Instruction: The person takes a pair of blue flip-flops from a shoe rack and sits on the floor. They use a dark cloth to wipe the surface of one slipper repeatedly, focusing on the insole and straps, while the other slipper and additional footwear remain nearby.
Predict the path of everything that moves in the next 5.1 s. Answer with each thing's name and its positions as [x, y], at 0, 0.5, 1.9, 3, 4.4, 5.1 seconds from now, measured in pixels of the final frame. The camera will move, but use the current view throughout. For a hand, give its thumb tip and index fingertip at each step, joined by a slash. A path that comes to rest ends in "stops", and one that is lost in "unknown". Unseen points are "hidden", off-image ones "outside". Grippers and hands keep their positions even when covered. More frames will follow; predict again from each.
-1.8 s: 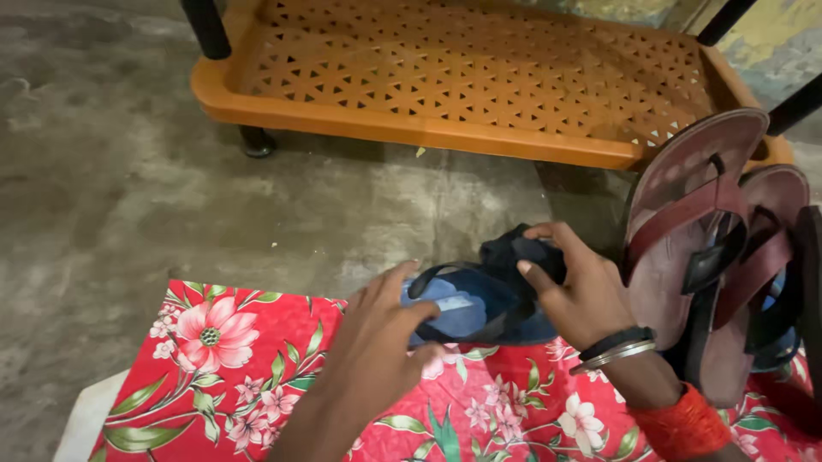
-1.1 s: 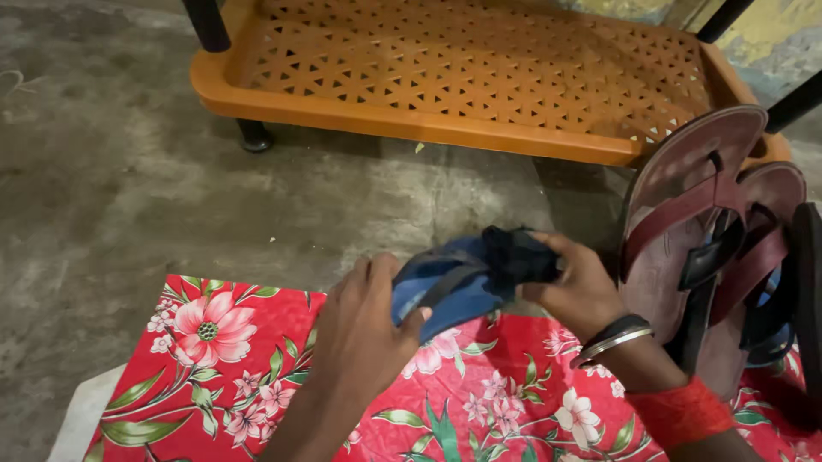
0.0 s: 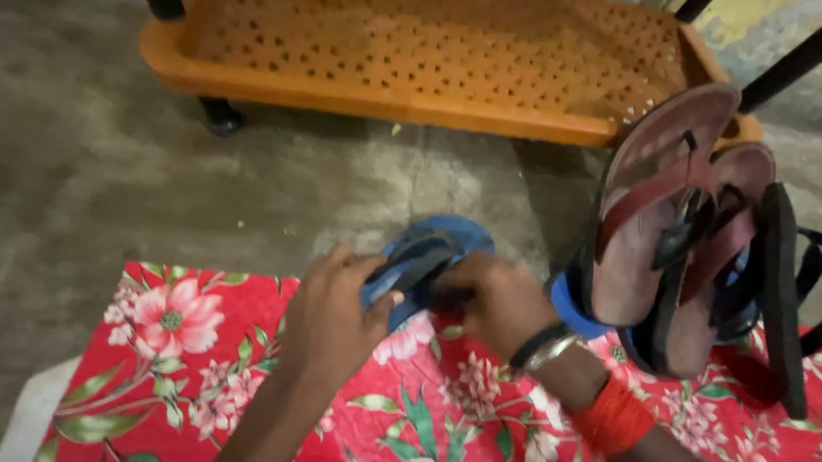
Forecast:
blue flip-flop with black straps: [401, 280] [398, 277] [444, 309] [418, 284] [416, 291] [413, 290]
dark cloth: [450, 295] [444, 288] [470, 229] [491, 250] [487, 258] [466, 285]
left hand: [397, 295]/[382, 260] [395, 294]/[380, 263] [429, 364]/[422, 259] [412, 335]/[398, 241] [411, 334]/[395, 246] [410, 333]/[393, 246]
right hand: [464, 314]/[440, 289] [452, 301]/[441, 279] [484, 228]/[480, 221] [493, 260]/[495, 231] [498, 275]/[492, 248] [487, 287]/[461, 279]

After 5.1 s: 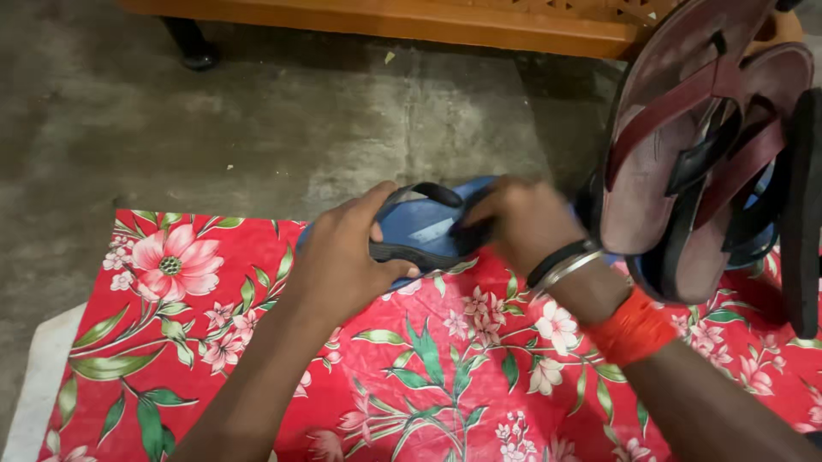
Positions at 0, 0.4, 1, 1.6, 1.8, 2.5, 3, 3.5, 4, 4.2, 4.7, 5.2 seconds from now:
dark cloth: [473, 226] [413, 242] [430, 240] [450, 225] [492, 201] [453, 223] [451, 226] [445, 231] [435, 240] [515, 195] [495, 201] [488, 206]
right hand: [494, 228]/[467, 220] [429, 246]/[407, 217] [439, 240]/[430, 223] [463, 230]/[451, 202] [507, 207]/[513, 164] [469, 232]/[459, 204] [465, 236]/[448, 214] [451, 247]/[437, 222] [464, 252]/[443, 227] [533, 205]/[526, 174] [512, 222]/[497, 194] [515, 220]/[510, 184]

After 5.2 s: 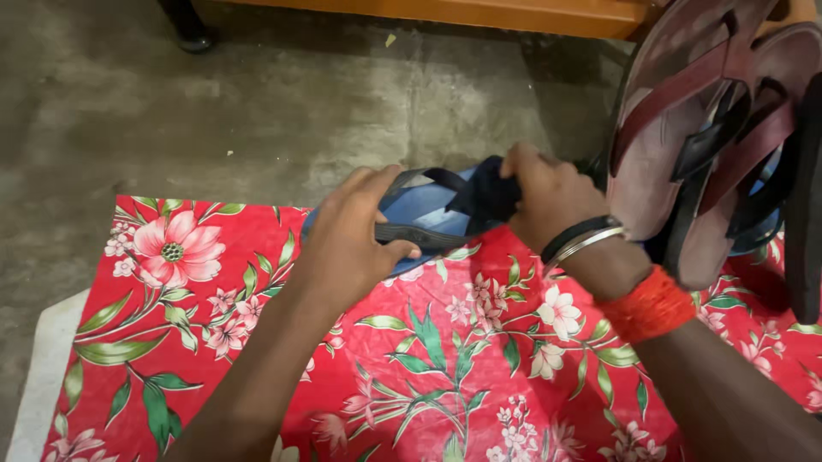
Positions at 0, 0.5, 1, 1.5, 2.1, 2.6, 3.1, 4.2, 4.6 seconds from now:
dark cloth: [489, 194] [503, 193] [482, 195] [439, 206] [441, 210] [460, 200] [447, 207] [489, 212] [431, 223]
right hand: [517, 208]/[512, 171] [531, 201]/[512, 174] [511, 208]/[500, 175] [476, 225]/[452, 196] [484, 225]/[458, 202] [486, 219]/[473, 171] [482, 218]/[462, 206] [507, 214]/[484, 194] [458, 233]/[433, 215]

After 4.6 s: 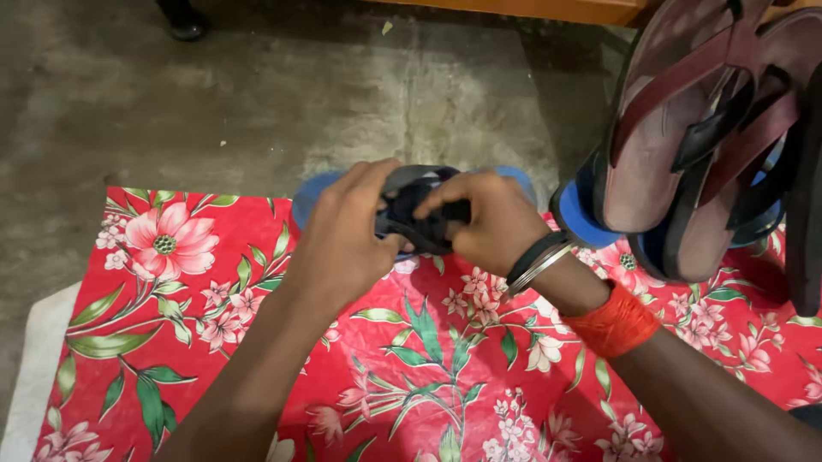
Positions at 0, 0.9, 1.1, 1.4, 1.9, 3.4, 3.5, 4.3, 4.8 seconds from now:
dark cloth: [424, 217] [437, 172] [460, 166] [443, 187] [440, 186] [470, 191] [457, 188] [473, 189] [454, 200]
left hand: [407, 241]/[404, 165] [394, 229]/[402, 209] [388, 230]/[401, 216] [391, 232]/[407, 222] [389, 230]/[401, 215] [408, 249]/[381, 155] [408, 250]/[383, 155] [411, 254]/[386, 162] [411, 255]/[388, 162]
right hand: [451, 227]/[426, 209] [481, 185]/[446, 146] [508, 171]/[468, 142] [487, 191]/[451, 164] [488, 194]/[451, 171] [483, 190]/[475, 170] [473, 199]/[460, 177] [482, 199]/[477, 179] [466, 217]/[455, 184]

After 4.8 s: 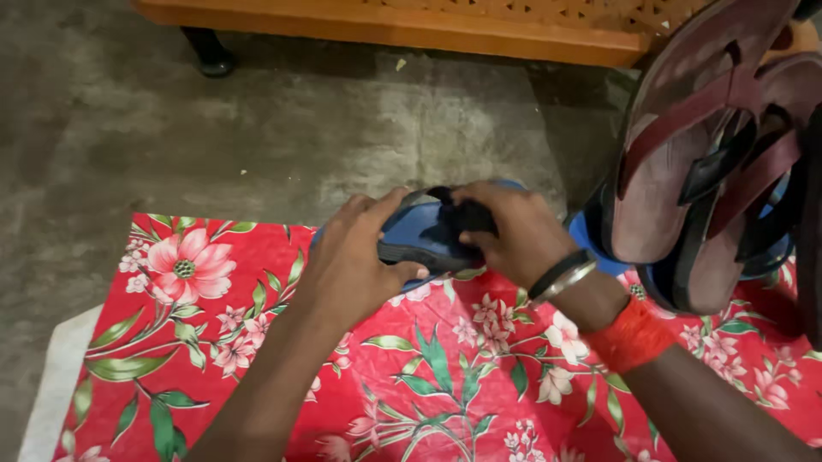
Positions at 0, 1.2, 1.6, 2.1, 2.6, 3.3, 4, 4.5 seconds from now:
blue flip-flop with black straps: [419, 235] [424, 237] [406, 205] [405, 210] [426, 221] [433, 228] [425, 235] [425, 235]
dark cloth: [465, 222] [534, 187] [401, 262] [460, 222] [503, 205] [520, 218] [441, 234] [459, 227]
left hand: [423, 276]/[401, 186] [429, 241]/[400, 190] [392, 192]/[383, 183] [396, 189]/[382, 175] [428, 228]/[407, 195] [428, 237]/[401, 191] [422, 268]/[406, 186] [415, 259]/[399, 183]
right hand: [476, 239]/[465, 206] [526, 195]/[520, 171] [419, 292]/[398, 251] [455, 237]/[443, 205] [497, 206]/[493, 177] [517, 210]/[505, 188] [458, 243]/[452, 226] [462, 243]/[459, 224]

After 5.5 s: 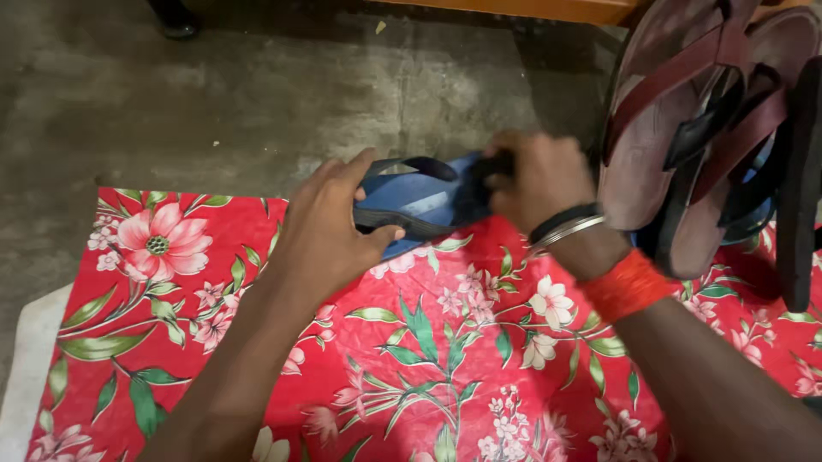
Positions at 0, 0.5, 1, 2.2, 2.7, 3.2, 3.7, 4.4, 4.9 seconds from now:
blue flip-flop with black straps: [407, 205] [409, 205] [414, 203] [413, 210] [375, 247] [380, 241] stops
dark cloth: [482, 184] [478, 188] [495, 174] [514, 182] [509, 150] [467, 189] [472, 184] [398, 257] [411, 240]
left hand: [399, 234]/[375, 150] [396, 238]/[380, 159] [397, 237]/[377, 152] [417, 243]/[408, 190] [417, 303]/[413, 175] [403, 204]/[381, 171] [396, 196]/[381, 162] [390, 198]/[377, 158] [391, 200]/[381, 164]
right hand: [489, 178]/[488, 148] [486, 193]/[473, 159] [509, 186]/[482, 163] [515, 184]/[513, 149] [502, 180]/[506, 122] [469, 203]/[485, 166] [468, 196]/[470, 160] [421, 253]/[405, 226] [424, 252]/[421, 219]

